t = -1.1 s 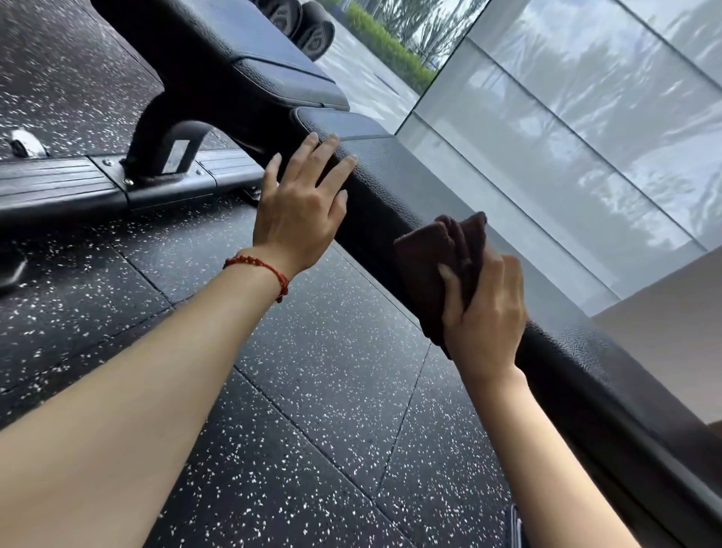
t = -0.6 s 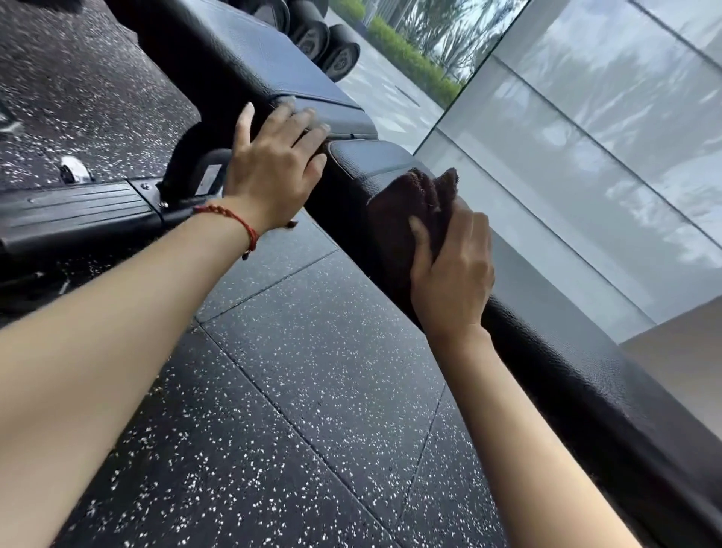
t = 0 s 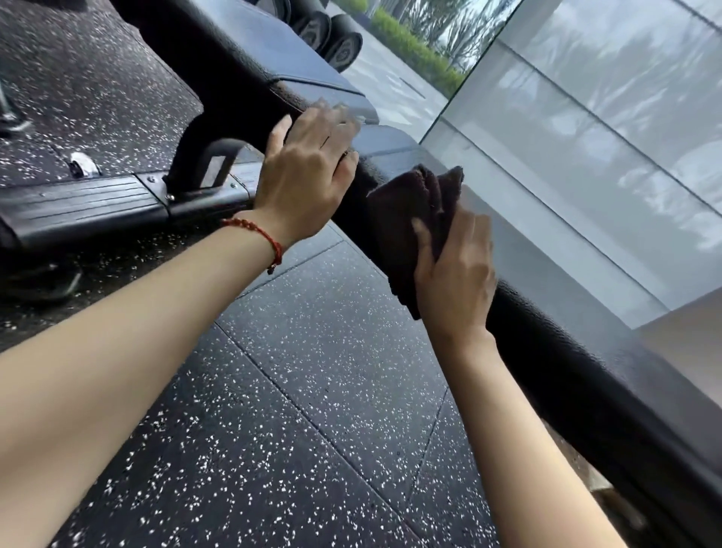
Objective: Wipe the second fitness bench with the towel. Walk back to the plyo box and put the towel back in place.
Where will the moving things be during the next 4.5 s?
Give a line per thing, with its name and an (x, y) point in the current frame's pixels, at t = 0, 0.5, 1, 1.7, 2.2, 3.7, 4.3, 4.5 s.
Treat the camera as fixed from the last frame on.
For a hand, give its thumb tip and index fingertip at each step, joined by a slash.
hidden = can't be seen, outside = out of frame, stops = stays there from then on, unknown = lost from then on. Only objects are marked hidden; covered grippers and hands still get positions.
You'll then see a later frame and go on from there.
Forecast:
folded brown towel: (408, 228) (464, 276) (494, 356) outside hidden hidden hidden hidden
left hand: (353, 149)/(354, 121) (403, 227)/(399, 191) (385, 312)/(354, 267) unknown
right hand: (418, 215)/(450, 202) (489, 258)/(506, 243) (519, 329)/(512, 311) outside unknown

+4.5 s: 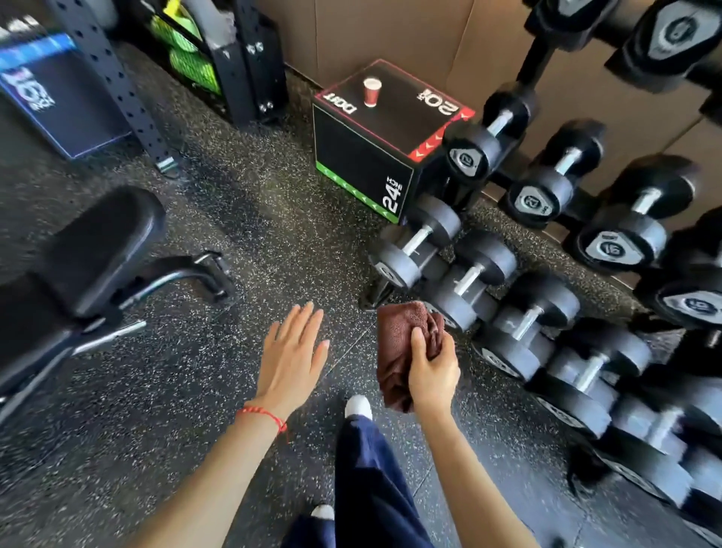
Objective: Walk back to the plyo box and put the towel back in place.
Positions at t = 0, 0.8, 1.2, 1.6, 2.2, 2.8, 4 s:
folded brown towel: (405, 350) (361, 179) (331, 123) (354, 98) (403, 76) (397, 97) (398, 132)
left hand: (325, 336)/(316, 316) (313, 167)/(306, 164) (296, 106)/(294, 109) (318, 83)/(316, 89) (369, 57)/(366, 62) (375, 76)/(376, 82) (377, 114)/(378, 116)
right hand: (418, 327)/(429, 326) (367, 161)/(375, 171) (339, 108)/(345, 119) (362, 86)/(367, 96) (412, 64)/(417, 78) (405, 91)/(407, 100) (401, 128)/(411, 135)

